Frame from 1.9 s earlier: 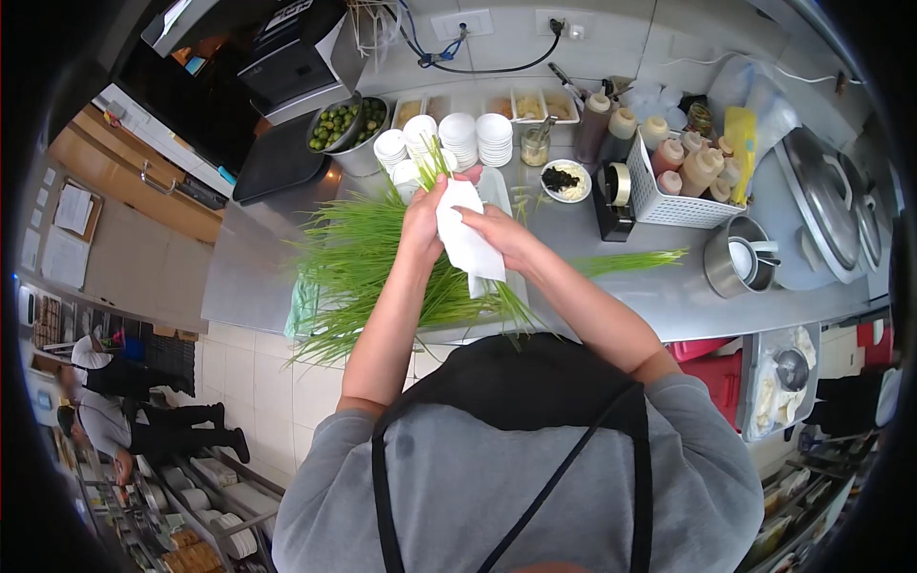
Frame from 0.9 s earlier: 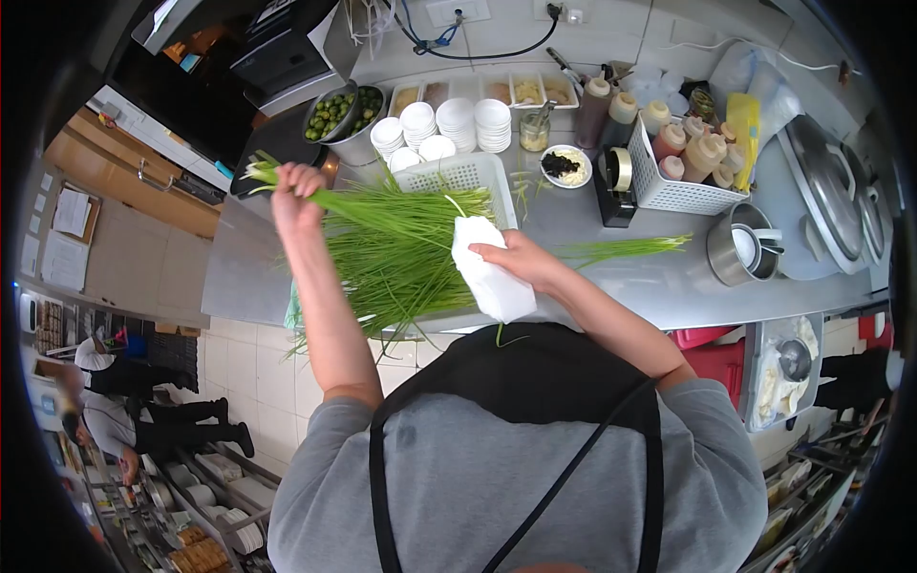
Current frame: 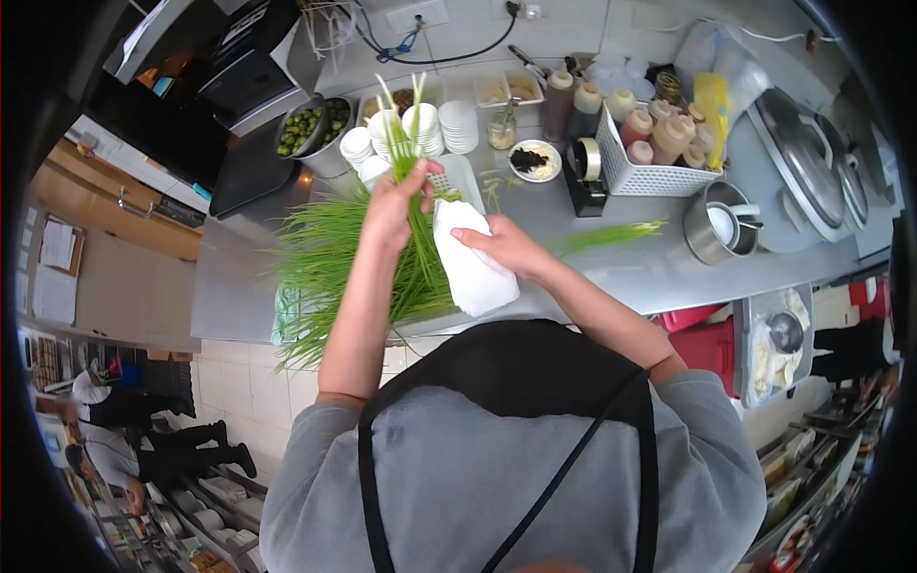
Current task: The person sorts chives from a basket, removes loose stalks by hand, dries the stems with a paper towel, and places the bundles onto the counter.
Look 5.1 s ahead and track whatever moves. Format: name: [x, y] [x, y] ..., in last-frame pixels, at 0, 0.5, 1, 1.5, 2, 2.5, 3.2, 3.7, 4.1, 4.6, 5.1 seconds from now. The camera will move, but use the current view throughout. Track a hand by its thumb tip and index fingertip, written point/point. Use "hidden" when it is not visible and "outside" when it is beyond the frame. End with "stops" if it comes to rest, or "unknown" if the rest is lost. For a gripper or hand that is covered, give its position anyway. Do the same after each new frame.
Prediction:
white paper towel: [471, 259] [628, 277] [698, 304] [703, 260] [610, 276] [547, 289] [489, 285] stops
bunch of chives: [413, 193] [572, 134] [607, 224] [596, 230] [596, 230] [596, 230] hidden hidden hidden hidden hidden
bunch of chives: hidden hidden hidden hidden hidden hidden [413, 264] [387, 254] [364, 218] [413, 232] [413, 238]
left hand: [423, 162]/[436, 172] [624, 142]/[630, 143] [635, 206]/[632, 197] [597, 275]/[605, 270] [505, 216]/[511, 197] [429, 243]/[427, 232] [428, 268]/[425, 260] [393, 240]/[401, 238] [370, 207]/[379, 199] [418, 231]/[430, 228] [416, 248]/[422, 245]
right hand: [456, 235]/[454, 243] [615, 259]/[607, 264] [695, 292]/[686, 295] [696, 256]/[700, 256] [618, 284]/[617, 269] [569, 284]/[576, 279] [514, 248]/[513, 224] [458, 254]/[452, 250] [460, 223]/[452, 220] [434, 197]/[434, 200] [441, 185]/[437, 181]

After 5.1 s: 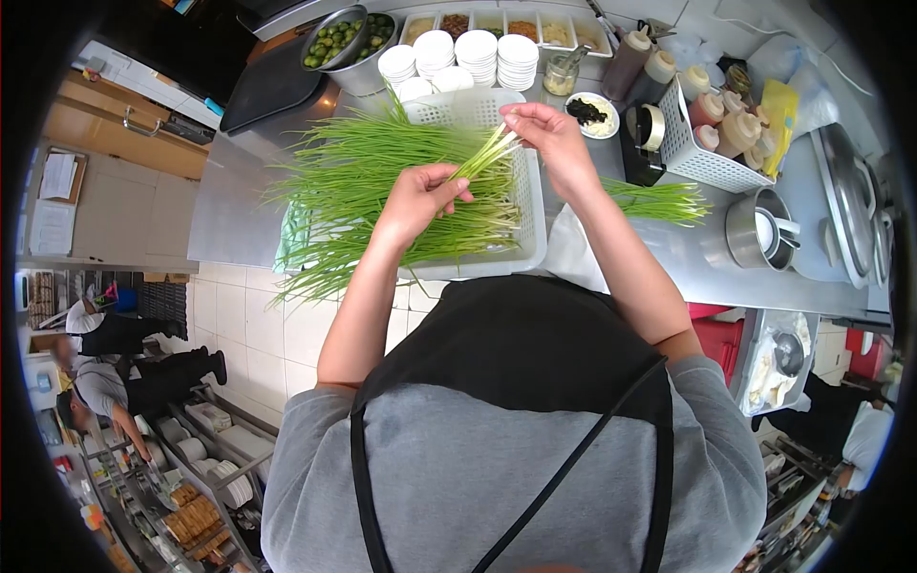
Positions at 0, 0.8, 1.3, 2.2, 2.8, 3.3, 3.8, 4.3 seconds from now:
left hand: [466, 184]/[473, 182] [464, 178]/[470, 172] [465, 172]/[474, 169] [466, 161]/[468, 154] [467, 164]/[470, 163] [460, 174]/[461, 173] [468, 174]/[464, 166] [476, 175]/[481, 173]
right hand: [510, 117]/[503, 112] [512, 140]/[515, 132] [494, 156]/[494, 157] unknown

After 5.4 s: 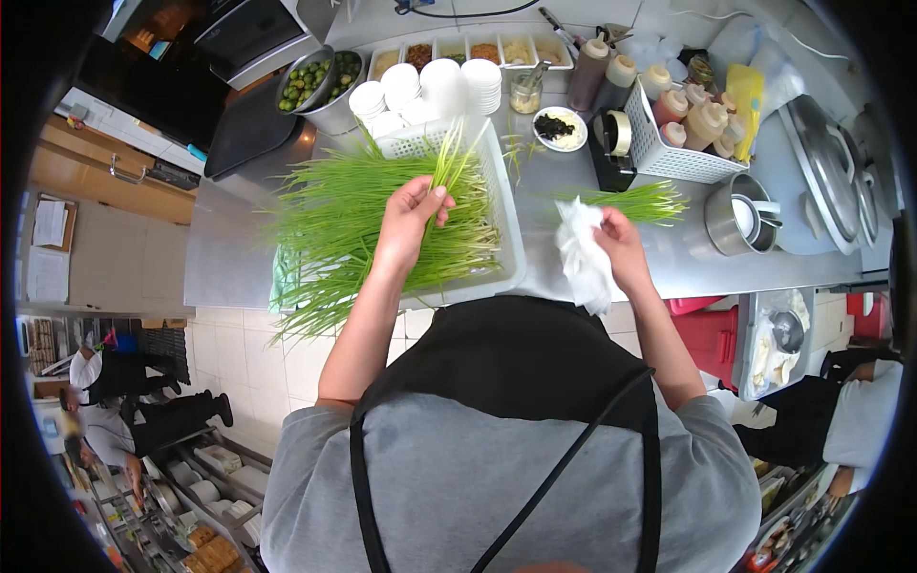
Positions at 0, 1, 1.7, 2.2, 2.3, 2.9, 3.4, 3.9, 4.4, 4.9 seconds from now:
white paper towel: [583, 254] [529, 174] [490, 197] [472, 212] [468, 212] [463, 147] [453, 167] [520, 147] [556, 143] [573, 176]
bunch of chives: [440, 183] [451, 188] [474, 193] [439, 172] [420, 153] [412, 155] [373, 126] [410, 172] [458, 183] [460, 186]
left hand: [444, 189]/[451, 188] [454, 193]/[462, 193] [451, 177]/[445, 155] [412, 114]/[434, 124] [383, 97]/[405, 105] [383, 107]/[392, 100] [321, 99]/[339, 93] [434, 154]/[426, 152] [480, 174]/[470, 170] [484, 183]/[468, 178]
right hand: [583, 232]/[580, 220] [546, 145]/[529, 150] [476, 170]/[472, 166] [450, 194]/[447, 190] [447, 199]/[445, 192] [452, 139]/[455, 122] [451, 178]/[433, 152] [542, 114]/[522, 109] [582, 116]/[565, 108] [592, 148]/[579, 142]

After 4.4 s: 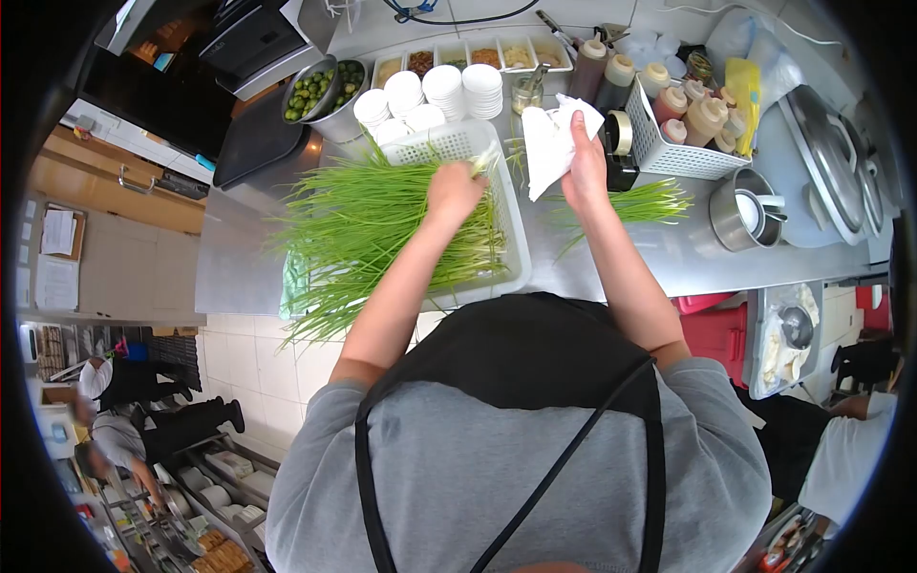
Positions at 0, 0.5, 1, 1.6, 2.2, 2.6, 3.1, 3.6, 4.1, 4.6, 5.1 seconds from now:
white paper towel: [552, 143] [573, 172] [541, 171] [637, 161] [768, 265] [774, 254] [768, 266] [756, 261] [655, 224] [566, 233] [566, 233]
bunch of chives: [461, 186] [463, 190] [450, 197] [479, 179] [673, 210] [680, 214] [680, 214] [680, 214] hidden hidden hidden
bunch of chives: hidden hidden hidden hidden hidden hidden hidden hidden hidden [414, 231] [394, 217]
left hand: [483, 178]/[473, 174] [487, 186]/[471, 182] [478, 198]/[473, 201] [505, 184]/[500, 187] [703, 200]/[700, 179] [707, 241]/[699, 235] [691, 219]/[684, 221] [700, 189]/[709, 164] [463, 164]/[461, 156] [434, 228]/[418, 217] [405, 224]/[400, 226]
right hand: [580, 116]/[563, 109] [592, 148]/[580, 142] [548, 156]/[536, 150] [621, 143]/[629, 126] [749, 256]/[756, 247] [744, 241]/[749, 233] [753, 257]/[759, 251] [734, 254]/[739, 247] [623, 219]/[619, 227] [541, 227]/[549, 184] [488, 211]/[481, 193]

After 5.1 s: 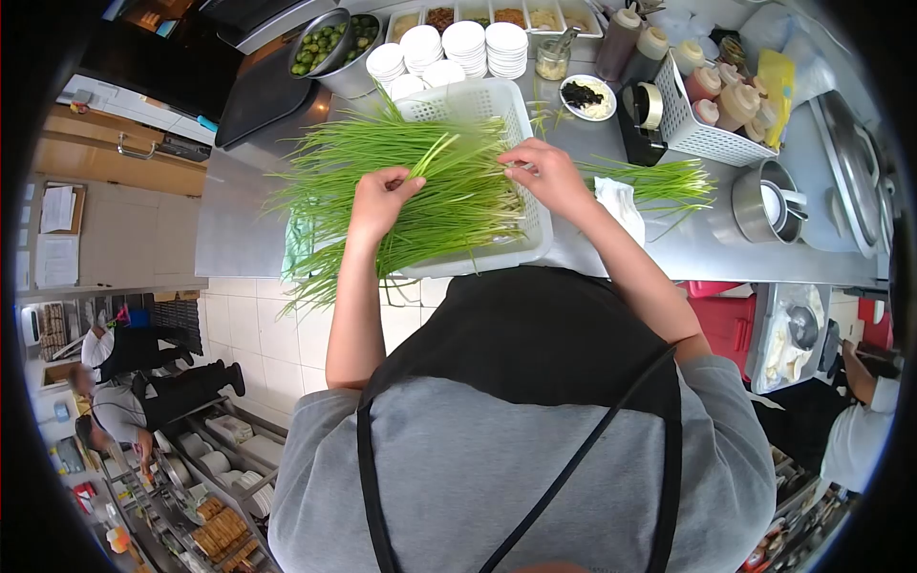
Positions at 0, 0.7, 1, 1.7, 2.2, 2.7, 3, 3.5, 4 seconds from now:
bunch of chives: [408, 175] [410, 163] [461, 169] [446, 162] [408, 138] [475, 139] [465, 140] [473, 144] [464, 142]
left hand: [420, 183]/[414, 185] [416, 165]/[415, 157] [464, 169]/[462, 161] [451, 170]/[448, 160] [425, 141]/[428, 136] [491, 140]/[494, 148] [480, 144]/[484, 151] [479, 135]/[492, 147] [475, 138]/[479, 150]
right hand: [512, 173]/[505, 154] [489, 151]/[484, 143] [485, 160]/[481, 156] [510, 135]/[509, 129] [547, 107]/[543, 107] [537, 103]/[533, 103] [536, 98]/[545, 94] [506, 122]/[502, 118] [506, 121]/[505, 124]

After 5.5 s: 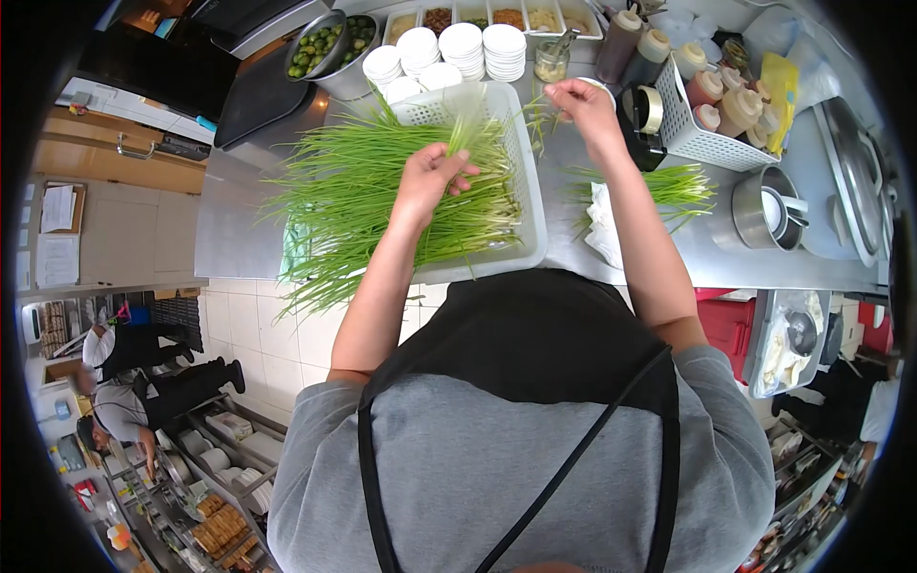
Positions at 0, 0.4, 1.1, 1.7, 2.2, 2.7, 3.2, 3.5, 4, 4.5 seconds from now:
white paper towel: [603, 225] [603, 225] [603, 225] [603, 225] [627, 216] [585, 203] [532, 102] [642, 58] [546, 120] [505, 132]
bunch of chives: [453, 152] [449, 151] [451, 164] [447, 160] [464, 160] [506, 156] [489, 149] [474, 146] [495, 143] [483, 126]
left hand: [464, 153]/[467, 159] [459, 149]/[465, 153] [472, 161]/[469, 169] [466, 161]/[470, 163] [473, 168]/[481, 160] [510, 166]/[517, 166] [493, 160]/[490, 162] [477, 159]/[481, 165] [494, 169]/[502, 174] [491, 96]/[510, 101]
right hand: [546, 92]/[545, 95] [542, 97]/[543, 106] [520, 115]/[528, 112] [557, 103]/[559, 93] [605, 249]/[617, 234] [546, 180]/[550, 153] [518, 101]/[529, 88] [597, 79]/[604, 69] [515, 129]/[525, 107] [487, 153]/[497, 124]

